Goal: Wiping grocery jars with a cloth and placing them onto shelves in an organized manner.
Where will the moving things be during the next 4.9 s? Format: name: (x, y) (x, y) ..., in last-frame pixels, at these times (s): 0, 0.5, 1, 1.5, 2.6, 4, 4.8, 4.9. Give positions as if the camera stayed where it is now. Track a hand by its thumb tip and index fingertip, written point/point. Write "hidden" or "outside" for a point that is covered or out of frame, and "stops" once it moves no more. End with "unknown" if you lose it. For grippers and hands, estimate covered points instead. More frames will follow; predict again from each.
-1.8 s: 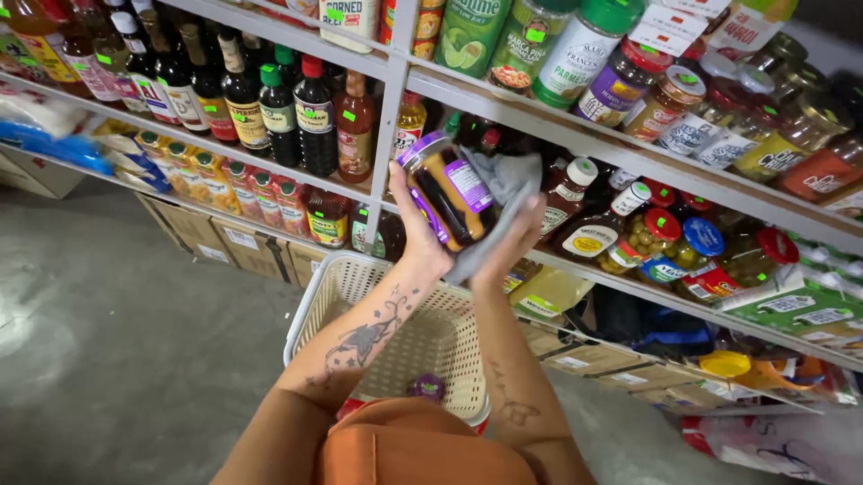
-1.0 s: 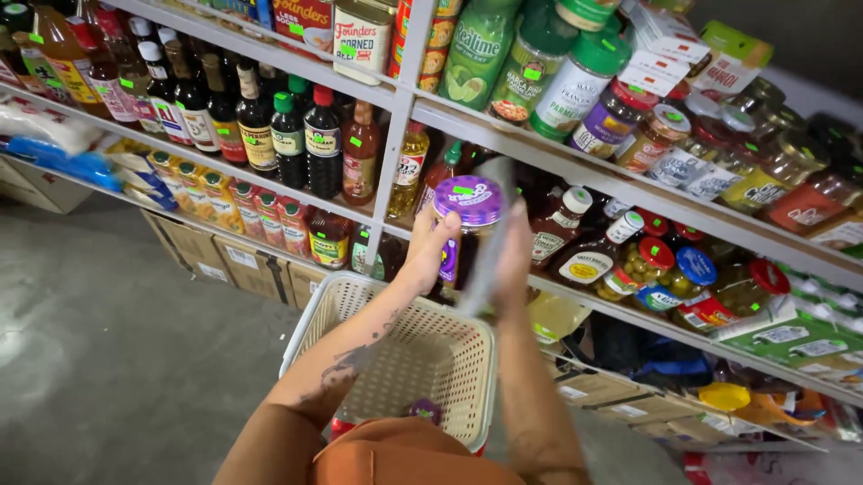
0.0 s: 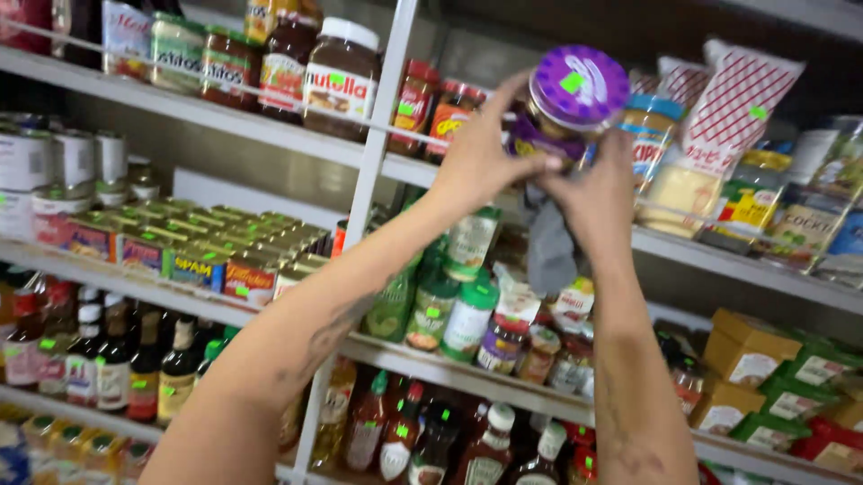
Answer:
purple-lidded Goober jar: (566, 110) (530, 115) (516, 144) (514, 151) (515, 160) (511, 156) hidden hidden
gray cloth: (550, 245) (534, 203) (538, 206) (538, 210) (538, 201) (525, 199) (540, 197) (545, 188)
left hand: (562, 169)/(535, 72) (523, 135)/(507, 82) (520, 149)/(492, 132) (521, 145)/(493, 100) (509, 125)/(517, 124) (519, 126)/(512, 124) (526, 127)/(522, 123) (559, 119)/(557, 102)
right hand: (539, 167)/(594, 126) (512, 159)/(549, 109) (512, 168)/(551, 129) (508, 166)/(544, 104) (526, 162)/(522, 131) (516, 173)/(524, 154) (533, 145)/(536, 138) (572, 124)/(582, 119)

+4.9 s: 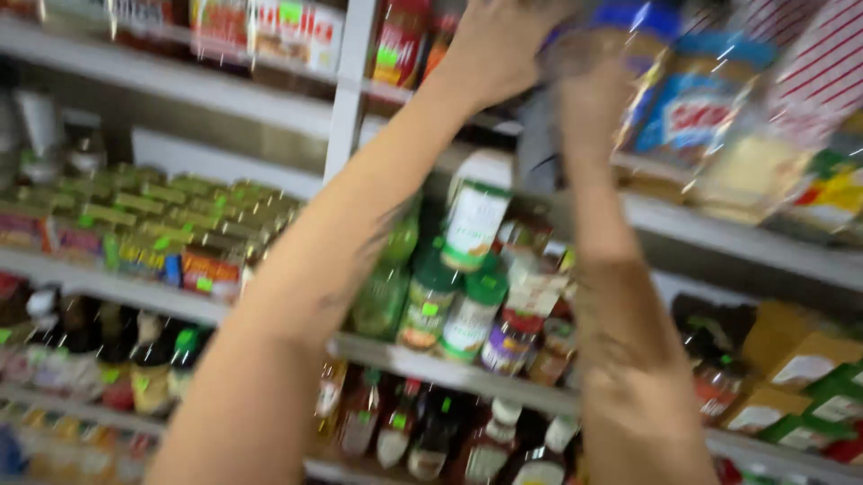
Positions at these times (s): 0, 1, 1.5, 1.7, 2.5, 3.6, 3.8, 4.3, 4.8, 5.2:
purple-lidded Goober jar: hidden outside outside outside (389, 430) (358, 391) (351, 434) (360, 449) (382, 426) (391, 443)
gray cloth: (539, 137) outside outside outside (397, 466) (358, 440) (376, 431) (371, 470) outside (423, 459)
left hand: (560, 47)/(558, 23) outside outside outside (375, 435)/(376, 396) (365, 405)/(363, 384) (349, 429)/(358, 400) (362, 429)/(377, 411) (352, 403)/(391, 391) (384, 419)/(391, 405)
right hand: (577, 52)/(590, 45) outside outside outside (424, 413)/(414, 401) (338, 467)/(389, 414) (381, 398)/(392, 371) (383, 418)/(414, 373) (455, 443)/(444, 423) (420, 409)/(416, 376)

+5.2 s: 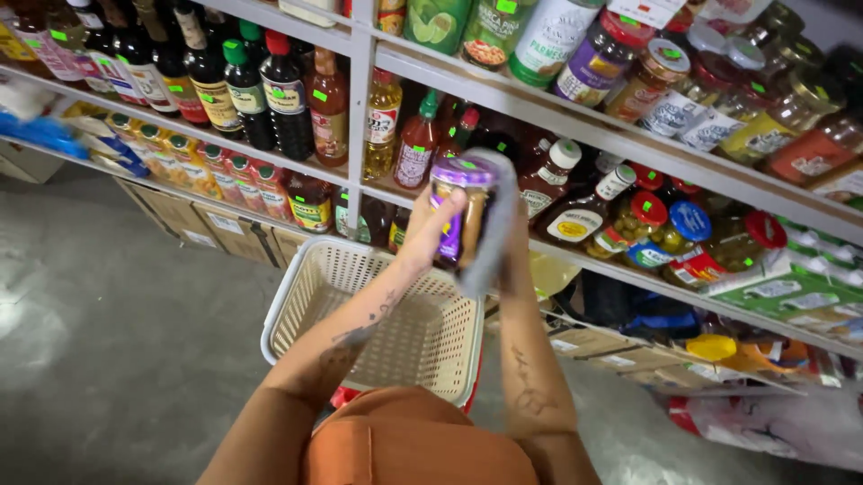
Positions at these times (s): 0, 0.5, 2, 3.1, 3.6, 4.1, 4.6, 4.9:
purple-lidded Goober jar: (460, 212) (470, 191) (462, 197) hidden hidden hidden hidden hidden
gray cloth: (494, 226) (474, 279) (487, 258) outside outside outside outside outside
left hand: (457, 190)/(460, 179) (453, 183)/(454, 143) (460, 182)/(447, 163) unknown
right hand: (497, 184)/(494, 152) (507, 203)/(479, 171) (521, 218)/(520, 213) outside outside outside outside outside

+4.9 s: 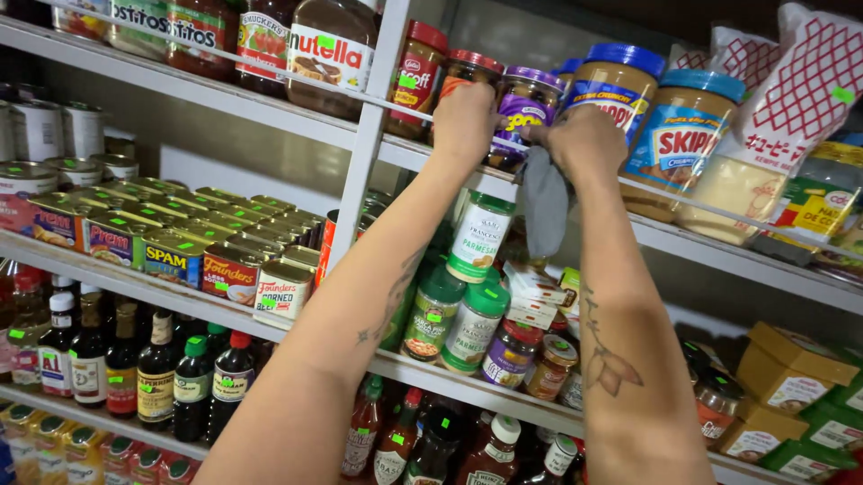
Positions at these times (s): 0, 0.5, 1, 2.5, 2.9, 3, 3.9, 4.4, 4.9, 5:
gray cloth: (543, 202) (548, 203) (547, 206) (630, 185) (618, 202) (631, 206) outside outside outside outside
blue-lidded Skippy crunchy jar: (610, 102) (610, 102) (610, 102) (624, 105) (673, 92) (687, 113) outside outside outside outside
left hand: (504, 120)/(486, 110) (508, 128)/(491, 111) (487, 111)/(463, 79) (588, 145)/(589, 27) (612, 134)/(603, 54) (631, 137)/(626, 97) outside outside outside outside
right hand: (524, 136)/(560, 142) (525, 143)/(561, 139) (522, 148)/(562, 144) (599, 117)/(666, 41) (624, 118)/(762, 61) (659, 134)/(786, 82) outside outside outside outside

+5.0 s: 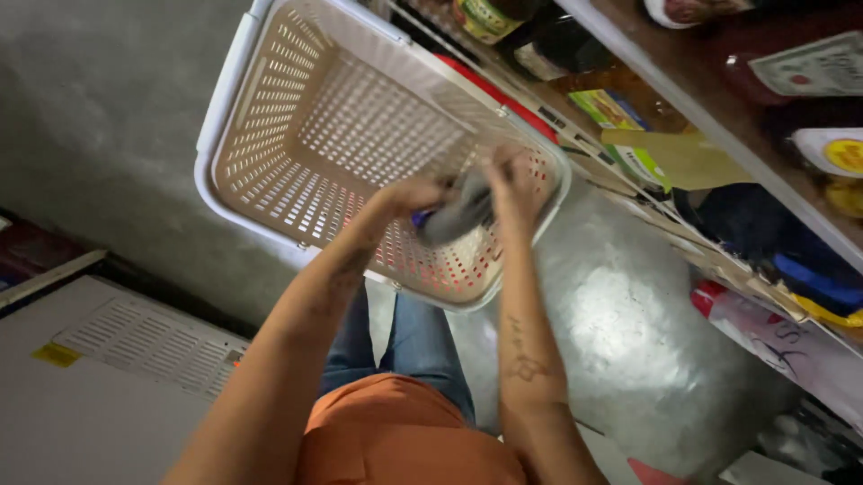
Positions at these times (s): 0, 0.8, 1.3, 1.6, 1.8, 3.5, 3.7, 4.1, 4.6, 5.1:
gray cloth: (460, 209) (509, 202) (524, 210) stops
blue-lidded Skippy crunchy jar: hidden hidden hidden hidden hidden hidden hidden hidden (446, 186) (459, 173)
left hand: (457, 206)/(462, 191) (474, 210)/(504, 179) (668, 129)/(750, 79) unknown
right hand: (487, 166)/(499, 151) (513, 231)/(534, 202) (767, 164)/(827, 118) unknown

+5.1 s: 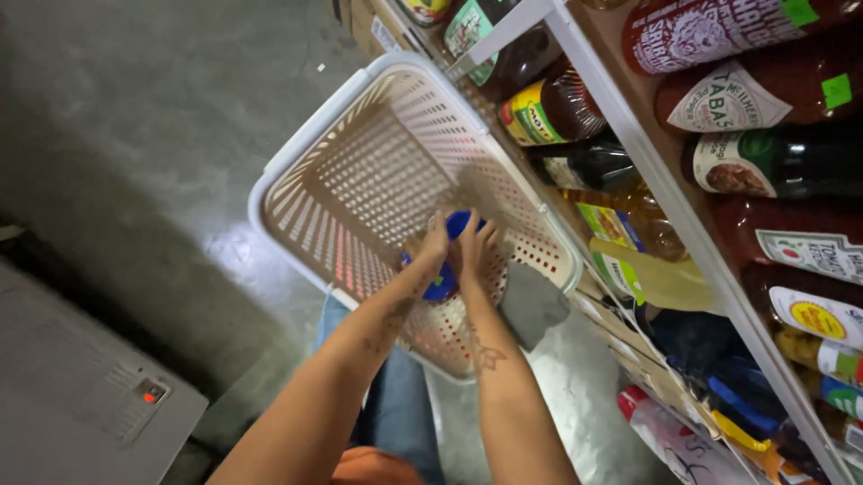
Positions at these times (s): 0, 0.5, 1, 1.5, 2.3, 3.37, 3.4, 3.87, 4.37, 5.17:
blue-lidded Skippy crunchy jar: (461, 229) (452, 251) (452, 251) (452, 251) (452, 251) (452, 251) (452, 251) (452, 251) (452, 251) hidden
left hand: (444, 216)/(431, 214) (468, 235)/(457, 206) unknown

